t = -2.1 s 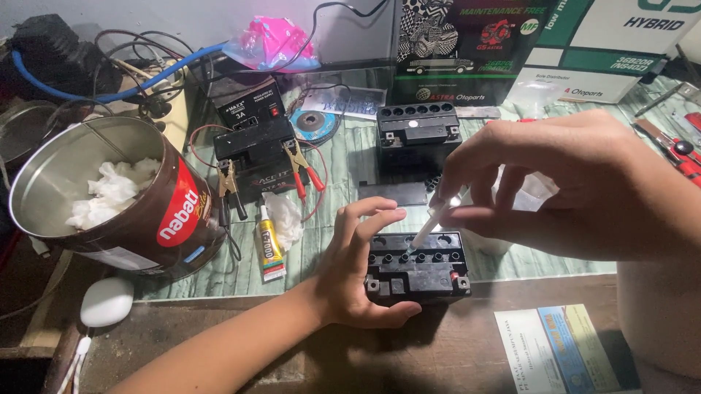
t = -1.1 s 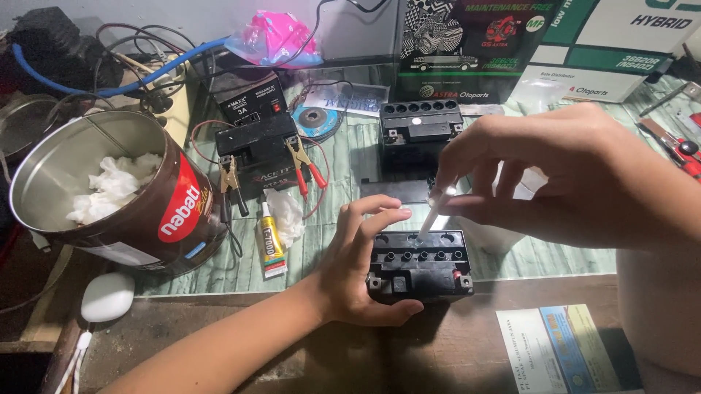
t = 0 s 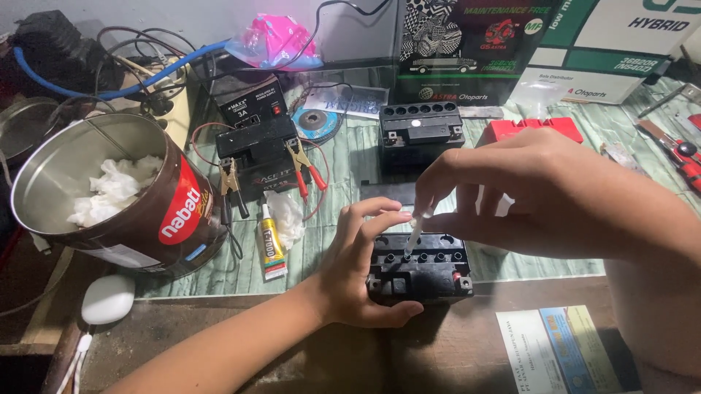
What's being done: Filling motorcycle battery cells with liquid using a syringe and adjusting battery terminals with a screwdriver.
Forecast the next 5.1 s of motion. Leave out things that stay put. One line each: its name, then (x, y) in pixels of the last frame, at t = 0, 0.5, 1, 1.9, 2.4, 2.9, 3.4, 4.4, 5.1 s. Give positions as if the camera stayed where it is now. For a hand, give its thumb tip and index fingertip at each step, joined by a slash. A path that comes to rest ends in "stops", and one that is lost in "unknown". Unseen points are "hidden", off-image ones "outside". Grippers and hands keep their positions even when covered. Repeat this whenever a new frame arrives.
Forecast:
left hand: (420, 308)/(406, 218) (421, 309)/(405, 219) (420, 309)/(405, 218) (423, 307)/(410, 238) (416, 264)/(414, 257) (410, 257)/(417, 253) (413, 259)/(415, 258) (413, 260)/(413, 257) (411, 298)/(413, 253)
right hand: (440, 225)/(427, 214) (443, 224)/(435, 210) (446, 226)/(436, 213) (438, 227)/(422, 224) (428, 228)/(433, 226) (417, 234)/(409, 216) (425, 220)/(414, 204) (433, 178)/(455, 149) (468, 256)/(427, 230)

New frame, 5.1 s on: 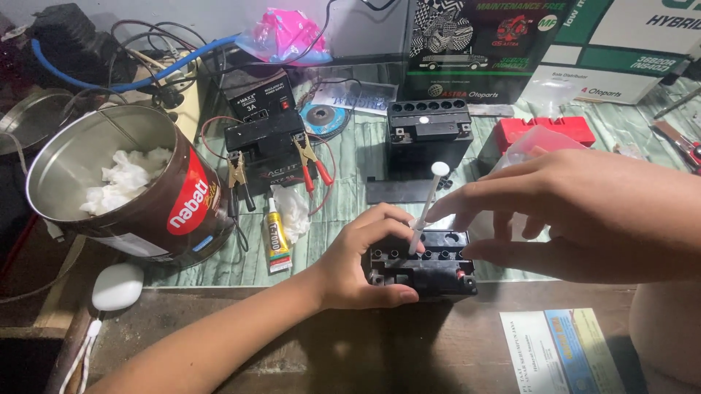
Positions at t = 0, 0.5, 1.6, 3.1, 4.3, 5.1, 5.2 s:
thin syringe with blue-green tip: (423, 219) (418, 219) (426, 219) hidden (615, 161) (556, 119) (494, 173)
left hand: (415, 295)/(418, 251) (416, 296)/(418, 252) (418, 301)/(420, 250) (419, 302)/(421, 250) (421, 299)/(421, 255) (402, 289)/(407, 223) (398, 298)/(400, 216)
right hand: (473, 255)/(433, 228) (460, 237)/(432, 232) (450, 159)/(412, 238) unknown

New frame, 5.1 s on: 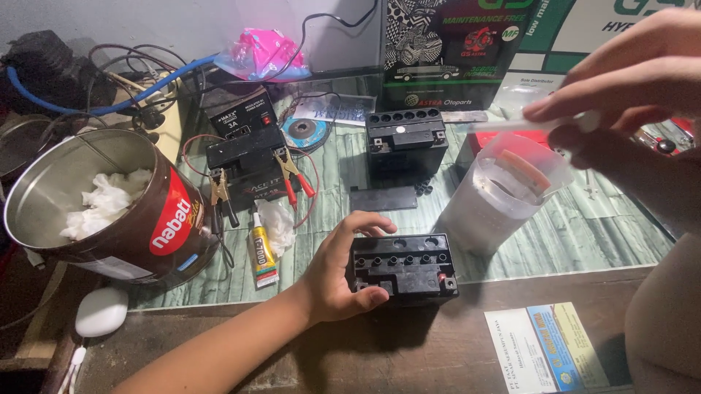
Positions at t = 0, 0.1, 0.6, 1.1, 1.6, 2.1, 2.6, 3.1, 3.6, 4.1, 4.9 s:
thin syringe with blue-green tip: (515, 125) (456, 178) (375, 236) (383, 225) (382, 227) (374, 241) (375, 244) (372, 248) (372, 247) (374, 240) (376, 247)
left hand: (384, 294)/(387, 229) (380, 302)/(379, 223) (383, 324)/(374, 226) (400, 324)/(379, 237) (402, 322)/(382, 239) (402, 321)/(379, 245) (402, 320)/(380, 245) (403, 319)/(381, 247) (402, 316)/(382, 248) (336, 256)/(379, 254) (362, 262)/(373, 260)
right hand: (558, 129)/(535, 116) (485, 176)/(466, 165) (396, 229)/(388, 229) (393, 212)/(405, 207) (391, 218)/(393, 213) (387, 233)/(383, 229) (401, 232)/(390, 235) (383, 249)/(382, 243) (388, 240)/(384, 241) (392, 230)/(377, 227) (386, 242)/(388, 240)

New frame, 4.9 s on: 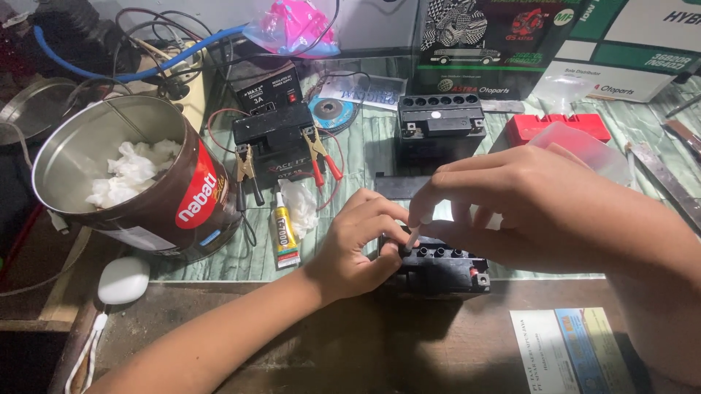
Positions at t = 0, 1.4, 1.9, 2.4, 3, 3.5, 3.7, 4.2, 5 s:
thin syringe with blue-green tip: (414, 235) (414, 235) (417, 226) (424, 215) (419, 215) (418, 213) (420, 210) (423, 210) (593, 178)
left hand: (400, 250)/(406, 248) (416, 248)/(407, 248) (412, 248)/(404, 246) (413, 251)/(405, 247) (405, 255)/(407, 247) (399, 255)/(410, 234) (395, 256)/(411, 233) (395, 256)/(412, 235) (391, 256)/(418, 240)
right hand: (429, 231)/(430, 229) (432, 235)/(426, 225) (434, 205)/(423, 202) (435, 169)/(429, 167) (455, 193)/(438, 123) (424, 239)/(437, 215) (417, 239)/(418, 227) (410, 246)/(407, 236) outside/(581, 178)

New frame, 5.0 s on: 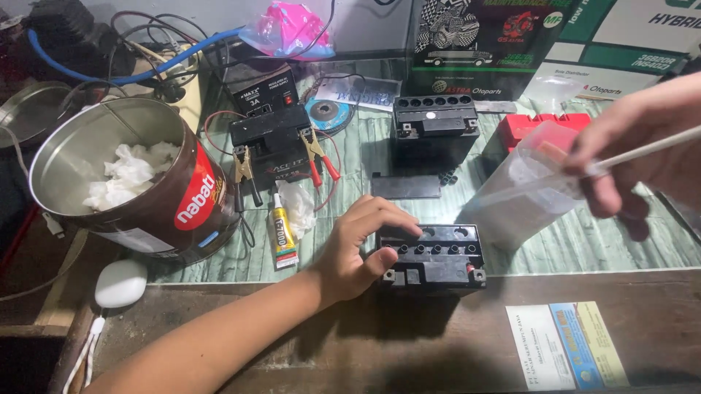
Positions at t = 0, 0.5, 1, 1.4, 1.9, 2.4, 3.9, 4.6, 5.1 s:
black motorcycle battery with open cells: (432, 259) (432, 259) (432, 259) (437, 257) (430, 259) (445, 285) (436, 265) (433, 255) (433, 256)
thin syringe with blue-green tip: (580, 174) outside outside outside (660, 170) (625, 175) (620, 182) (604, 191) (609, 185)
left hand: (390, 254)/(415, 239) (402, 262)/(418, 239) (410, 260)/(419, 239) (426, 297)/(422, 219) (415, 307)/(412, 217) (423, 313)/(427, 265) (423, 300)/(420, 230) (418, 301)/(413, 226) (421, 302)/(415, 226)
right hand: (694, 123)/(570, 174) outside outside outside (690, 227)/(654, 211) (681, 233)/(649, 222) (669, 246)/(645, 229) (594, 269)/(593, 245) (572, 264)/(579, 241)

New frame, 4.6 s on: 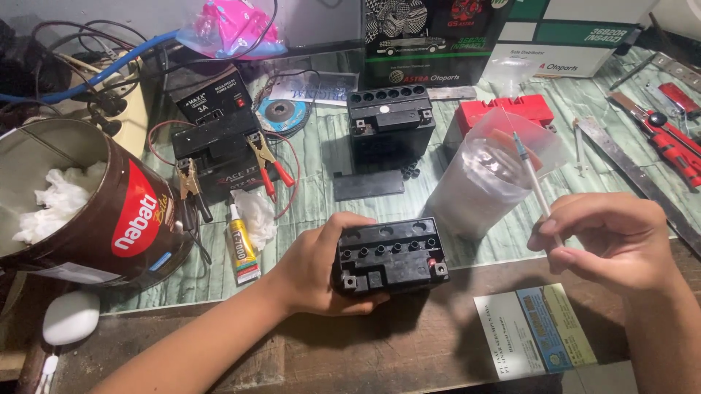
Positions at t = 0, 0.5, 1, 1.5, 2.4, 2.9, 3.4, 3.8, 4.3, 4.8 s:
thin syringe with blue-green tip: (537, 188) (543, 181) (557, 178) (547, 177) (664, 186) (659, 219) (653, 230) stops
thin syringe with brownish tip: (579, 146) (579, 146) (579, 146) (579, 146) (579, 146) (579, 146) (584, 142) (596, 167) (582, 204) (585, 210)
right hand: (551, 256)/(549, 232) (530, 253)/(535, 230) (525, 247)/(534, 225) (521, 246)/(529, 228) (629, 228)/(637, 206) (626, 252)/(637, 240) (572, 146)/(594, 167) (597, 153)/(607, 174) (577, 219)/(602, 238) (521, 319)/(527, 313)

